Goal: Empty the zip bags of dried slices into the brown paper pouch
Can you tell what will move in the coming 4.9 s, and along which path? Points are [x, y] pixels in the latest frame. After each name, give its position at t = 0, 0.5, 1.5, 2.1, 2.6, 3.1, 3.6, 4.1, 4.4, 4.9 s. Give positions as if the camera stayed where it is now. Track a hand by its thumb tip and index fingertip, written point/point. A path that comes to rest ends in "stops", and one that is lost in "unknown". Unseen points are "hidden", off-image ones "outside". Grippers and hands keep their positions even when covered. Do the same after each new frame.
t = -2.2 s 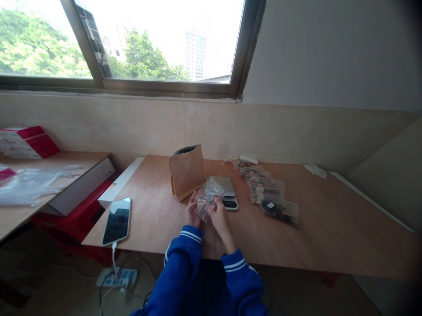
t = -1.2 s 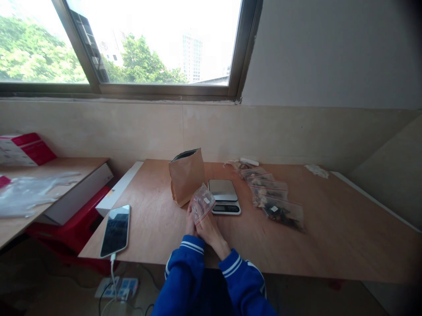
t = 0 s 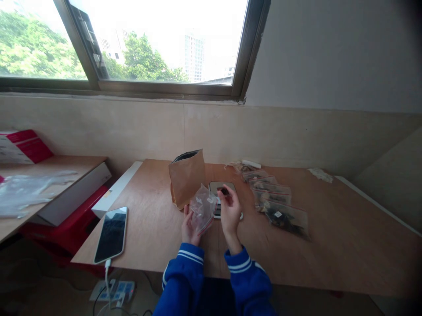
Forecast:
clear zip bag with red seal: [202, 207] [203, 216] [203, 214] [216, 219] [227, 230] [231, 246] [229, 258] [214, 245] [211, 238] [204, 226]
small bunch of dark dried slices: [224, 190] [187, 154] hidden hidden hidden hidden hidden hidden hidden hidden
left hand: [193, 212]/[186, 204] [195, 212]/[188, 205] [193, 213]/[185, 205] [198, 217]/[193, 206] [203, 221]/[200, 213] [202, 224]/[205, 219] [197, 219]/[200, 222] [175, 213]/[184, 213] unknown
right hand: [220, 191]/[223, 185] [186, 154]/[183, 150] [198, 161]/[190, 160] [224, 219]/[231, 214] [232, 219]/[229, 215] [241, 220]/[235, 219] [234, 221]/[224, 221] [208, 240]/[205, 240] [207, 236]/[206, 238] [273, 230]/[267, 227]

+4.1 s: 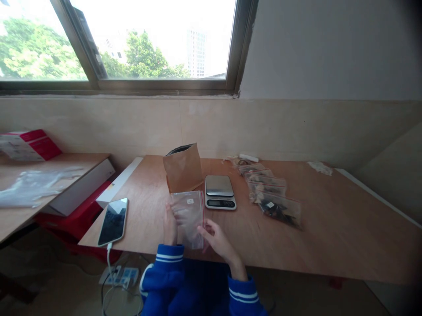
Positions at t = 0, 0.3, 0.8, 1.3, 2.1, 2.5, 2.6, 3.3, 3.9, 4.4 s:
clear zip bag with red seal: [188, 219] [192, 218] [189, 210] [194, 217] stops
clear zip bag of dark and tan slices: [280, 210] [280, 210] [280, 210] [276, 207] [253, 192] [194, 201] [191, 203] [197, 209] [200, 212] [211, 199]
right hand: [198, 225]/[197, 226] [198, 223]/[199, 226] [264, 218]/[259, 216] [276, 195]/[283, 187] [258, 190]/[259, 189] [201, 199]/[199, 201] [198, 202]/[194, 204] [201, 208]/[202, 215] [213, 204]/[217, 213] [227, 184]/[227, 191]

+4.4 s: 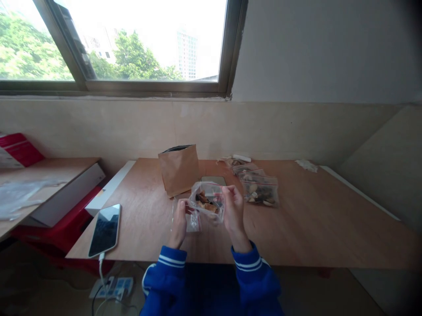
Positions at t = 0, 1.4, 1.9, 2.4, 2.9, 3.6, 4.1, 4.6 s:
clear zip bag of dark and tan slices: [207, 201] [183, 192] [181, 192] [183, 191] [184, 193] [183, 194] [183, 194] [179, 197]
pinch of brown dried slices: hidden [183, 193] [182, 191] [189, 170] [175, 149] [177, 155] [180, 151] hidden
handful of dark and tan dried slices: [206, 202] hidden hidden [184, 194] [185, 195] [184, 196] [184, 196] [180, 198]
left hand: [182, 200]/[191, 204] [177, 191]/[184, 189] [177, 191]/[184, 191] [177, 189]/[182, 184] [176, 191]/[182, 186] [177, 191]/[180, 185] [177, 191]/[178, 185] [178, 191]/[181, 190]
right hand: [222, 185]/[223, 192] [180, 198]/[180, 193] [182, 195]/[177, 192] [186, 170]/[184, 168] [177, 151]/[170, 150] [172, 153]/[175, 159] [174, 152]/[178, 154] [178, 152]/[178, 151]

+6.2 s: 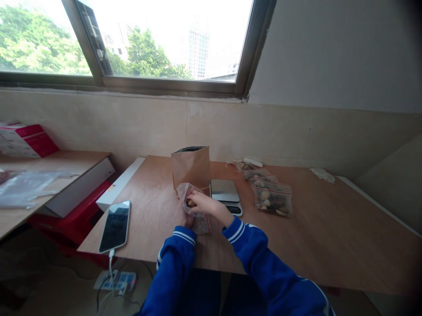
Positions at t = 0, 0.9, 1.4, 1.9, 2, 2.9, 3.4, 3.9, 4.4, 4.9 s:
clear zip bag of dark and tan slices: [189, 198] [188, 194] [186, 190] [187, 192] [189, 193] [192, 192] stops
handful of dark and tan dried slices: [191, 202] [193, 191] [191, 188] [192, 185] [197, 181] [192, 143] [194, 146] [194, 146] [199, 143] [194, 146]
right hand: [190, 211]/[187, 206] [192, 197]/[190, 196] [190, 191]/[186, 191] [193, 184]/[188, 182] [197, 179]/[192, 177] [194, 141]/[190, 141] [195, 147]/[190, 145] [196, 148]/[191, 145] [202, 142]/[199, 142] [193, 145]/[191, 145]

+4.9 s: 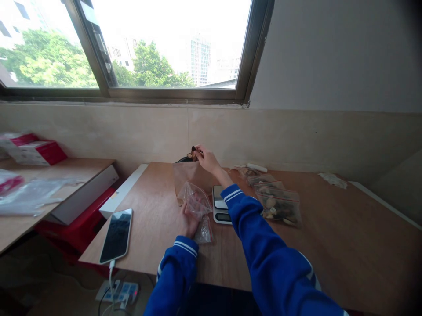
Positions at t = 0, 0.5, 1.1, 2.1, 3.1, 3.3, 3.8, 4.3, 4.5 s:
clear zip bag of dark and tan slices: [196, 200] [196, 201] [195, 201] [194, 202] [201, 203] [206, 208] [220, 222] [200, 234] [201, 227]
left hand: [188, 201]/[192, 195] [188, 201]/[192, 195] [188, 201]/[192, 196] [187, 201]/[191, 195] [197, 201]/[200, 197] [201, 204]/[202, 201] [212, 205]/[213, 201] [178, 192]/[182, 202] [179, 202]/[184, 210]
right hand: [194, 152]/[193, 152] [197, 151]/[194, 149] [188, 159]/[188, 160] [188, 164]/[191, 169] [198, 211]/[204, 197] [211, 213]/[210, 205] [231, 222]/[228, 219] [207, 232]/[201, 231] [208, 229]/[204, 227]

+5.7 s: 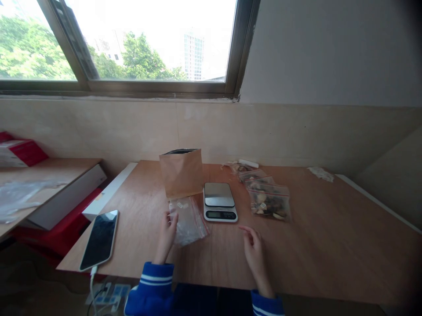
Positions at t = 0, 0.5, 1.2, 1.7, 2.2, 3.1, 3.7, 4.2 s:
clear zip bag of pale and brown slices: [270, 204] [270, 204] [273, 205] [272, 236] [231, 245] [203, 241] [204, 236] [198, 205]
left hand: [178, 212]/[174, 213] [184, 220]/[179, 215] [170, 217]/[169, 207] [200, 226]/[205, 215] [220, 241]/[218, 243] [208, 233]/[208, 241] [200, 231]/[201, 239] [178, 202]/[187, 201]
right hand: [246, 231]/[240, 229] [257, 231]/[261, 220] [256, 229]/[254, 215] [272, 234]/[271, 228] [252, 231]/[253, 226] [210, 240]/[208, 236] [223, 232]/[222, 235] [219, 201]/[216, 202]

